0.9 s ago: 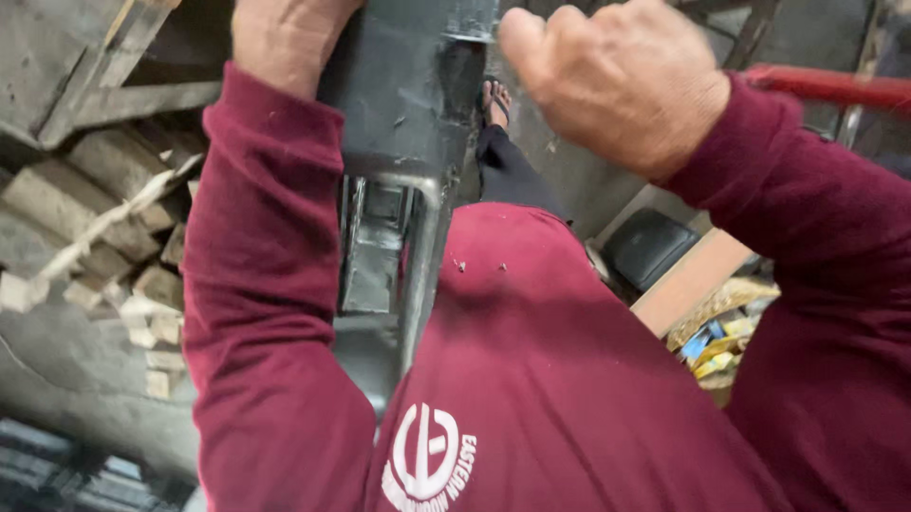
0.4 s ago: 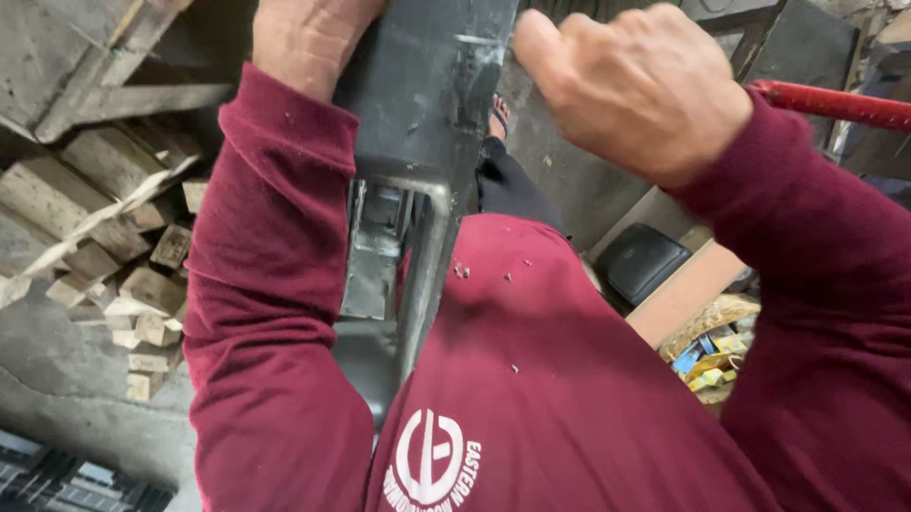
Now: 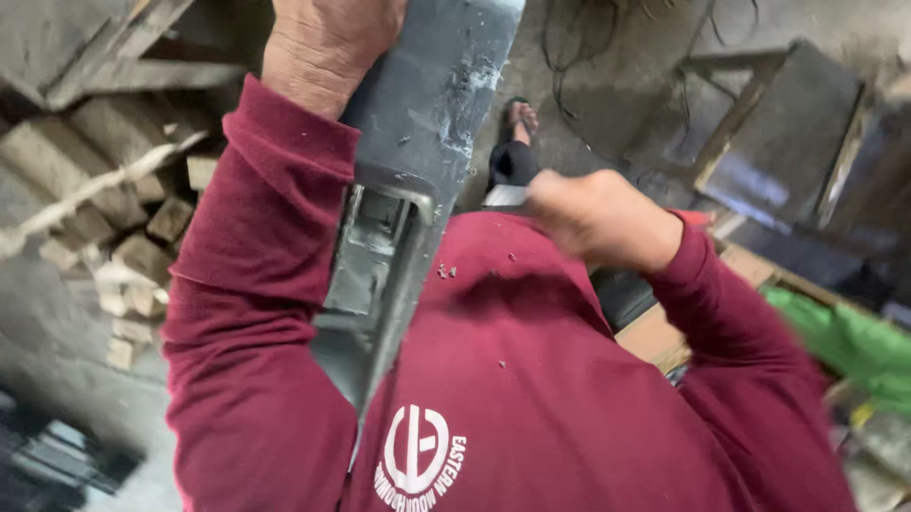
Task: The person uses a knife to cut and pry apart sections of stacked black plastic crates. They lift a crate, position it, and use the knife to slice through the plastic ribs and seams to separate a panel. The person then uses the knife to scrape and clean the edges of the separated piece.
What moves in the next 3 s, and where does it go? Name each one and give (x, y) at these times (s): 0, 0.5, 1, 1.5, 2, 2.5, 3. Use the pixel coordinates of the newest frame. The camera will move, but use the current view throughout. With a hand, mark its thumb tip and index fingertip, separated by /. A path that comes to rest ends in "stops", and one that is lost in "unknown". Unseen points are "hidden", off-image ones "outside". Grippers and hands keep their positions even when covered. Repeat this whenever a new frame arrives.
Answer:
red-handled knife: (569, 203) (678, 40) (553, 56) (728, 0) outside outside outside
right hand: (537, 223)/(542, 213) (685, 7)/(664, 36) (544, 81)/(535, 56) outside outside outside outside

